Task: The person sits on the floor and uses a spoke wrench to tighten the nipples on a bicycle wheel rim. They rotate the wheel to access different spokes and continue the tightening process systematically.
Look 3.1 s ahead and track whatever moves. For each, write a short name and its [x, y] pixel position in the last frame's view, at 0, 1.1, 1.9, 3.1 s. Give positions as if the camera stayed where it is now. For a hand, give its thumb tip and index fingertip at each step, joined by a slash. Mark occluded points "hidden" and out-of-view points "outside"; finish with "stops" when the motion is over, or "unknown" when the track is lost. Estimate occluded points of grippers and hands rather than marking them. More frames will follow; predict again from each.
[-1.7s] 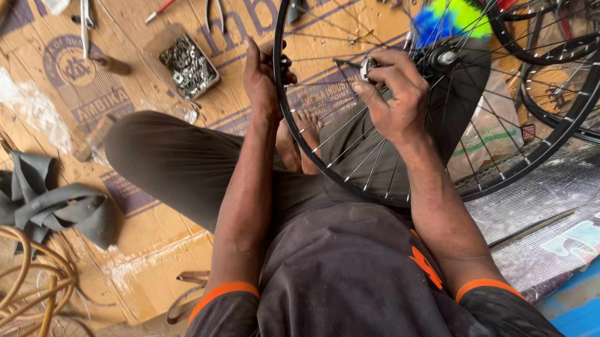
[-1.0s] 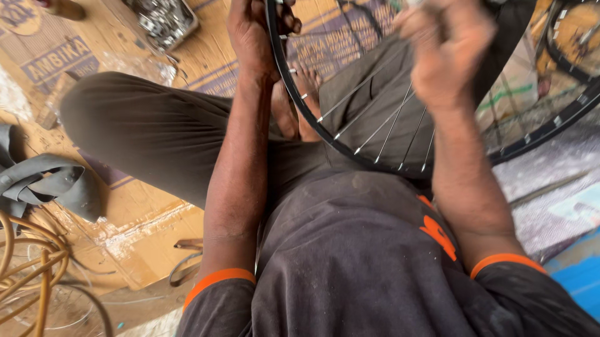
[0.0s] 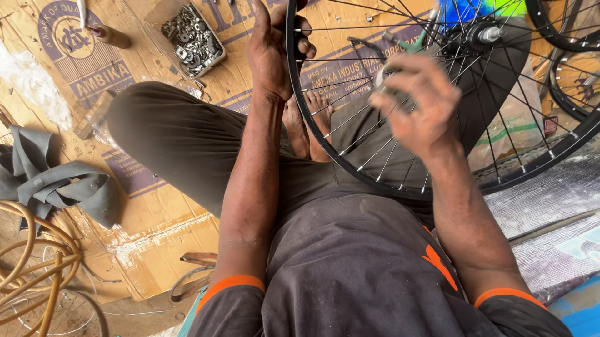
black spoked bicycle wheel: [469, 39] [410, 58] [437, 67] [441, 61]
round silver spoke wrench: [386, 81] [297, 133] [328, 124] [316, 129]
left hand: [251, 10]/[304, 1] [254, 58]/[265, 54] [299, 46]/[302, 32] [289, 40]/[294, 29]
right hand: [372, 94]/[389, 81] [301, 148]/[300, 136] [333, 134]/[325, 121] [318, 144]/[319, 133]

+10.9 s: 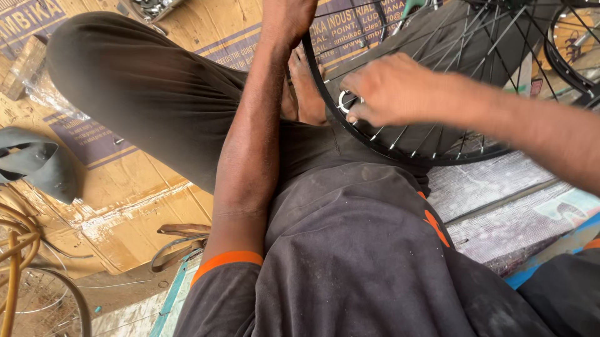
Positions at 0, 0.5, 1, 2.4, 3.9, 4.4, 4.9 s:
black spoked bicycle wheel: hidden [473, 12] hidden [478, 15] [477, 43] [477, 39] [478, 23]
round silver spoke wrench: [349, 102] [375, 79] [337, 83] [333, 77] [349, 83] stops
right hand: [353, 113]/[355, 92] [373, 89]/[378, 76] [336, 82]/[328, 70] [334, 87]/[337, 73] [350, 92]/[346, 76] [342, 86]/[349, 83] [343, 109]/[336, 78]

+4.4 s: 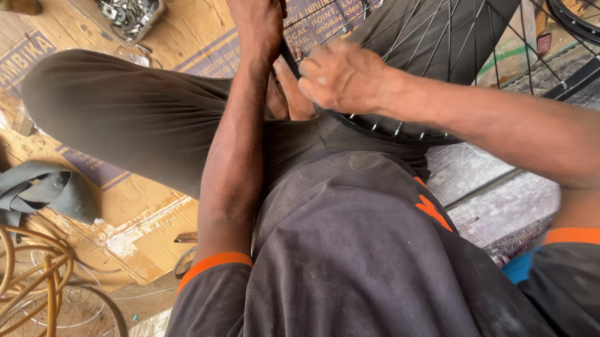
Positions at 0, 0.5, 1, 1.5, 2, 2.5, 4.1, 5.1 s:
black spoked bicycle wheel: [455, 9] outside outside outside outside [447, 26] hidden outside
round silver spoke wrench: [322, 82] [321, 82] [301, 70] [316, 84] [326, 74] [337, 62] [317, 93] [315, 92]
left hand: outside/[277, 7] outside/[276, 2] outside/[271, 5] outside/[274, 1] outside outside/[272, 9] unknown
right hand: [316, 85]/[323, 81] [322, 108]/[311, 77] [317, 71]/[324, 74] [313, 85]/[309, 71] [323, 89]/[330, 93] [358, 71]/[356, 66] [325, 90]/[328, 93] [321, 93]/[316, 85]

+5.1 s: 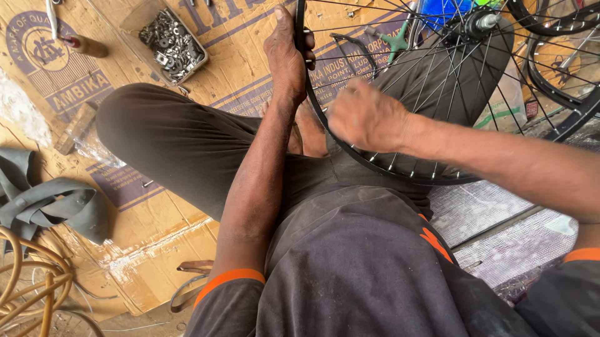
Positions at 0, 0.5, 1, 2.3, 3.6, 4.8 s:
black spoked bicycle wheel: [469, 28] [468, 34] [460, 43] [402, 63] [435, 39] [471, 43]
round silver spoke wrench: [345, 124] [344, 124] [346, 125] [331, 125] [332, 141] [339, 123]
left hand: [279, 17]/[303, 8] [290, 16]/[305, 40] [294, 23]/[308, 42] [290, 26]/[287, 21] [302, 36]/[297, 29] [310, 35]/[316, 49]
right hand: [349, 126]/[346, 118] [351, 127]/[341, 109] [351, 141]/[344, 119] [342, 120]/[328, 111] [340, 140]/[333, 130] [341, 127]/[334, 110]

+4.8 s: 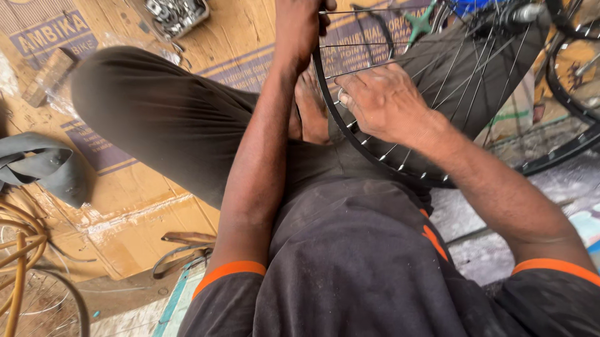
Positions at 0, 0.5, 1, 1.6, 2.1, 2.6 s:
black spoked bicycle wheel: [495, 21] [486, 29] [478, 37] [483, 25] stops
right hand: [345, 101]/[339, 81] [353, 113]/[347, 96] [351, 118]/[332, 75] [352, 114]/[354, 103] [355, 102]/[348, 88] [348, 109]/[342, 89]

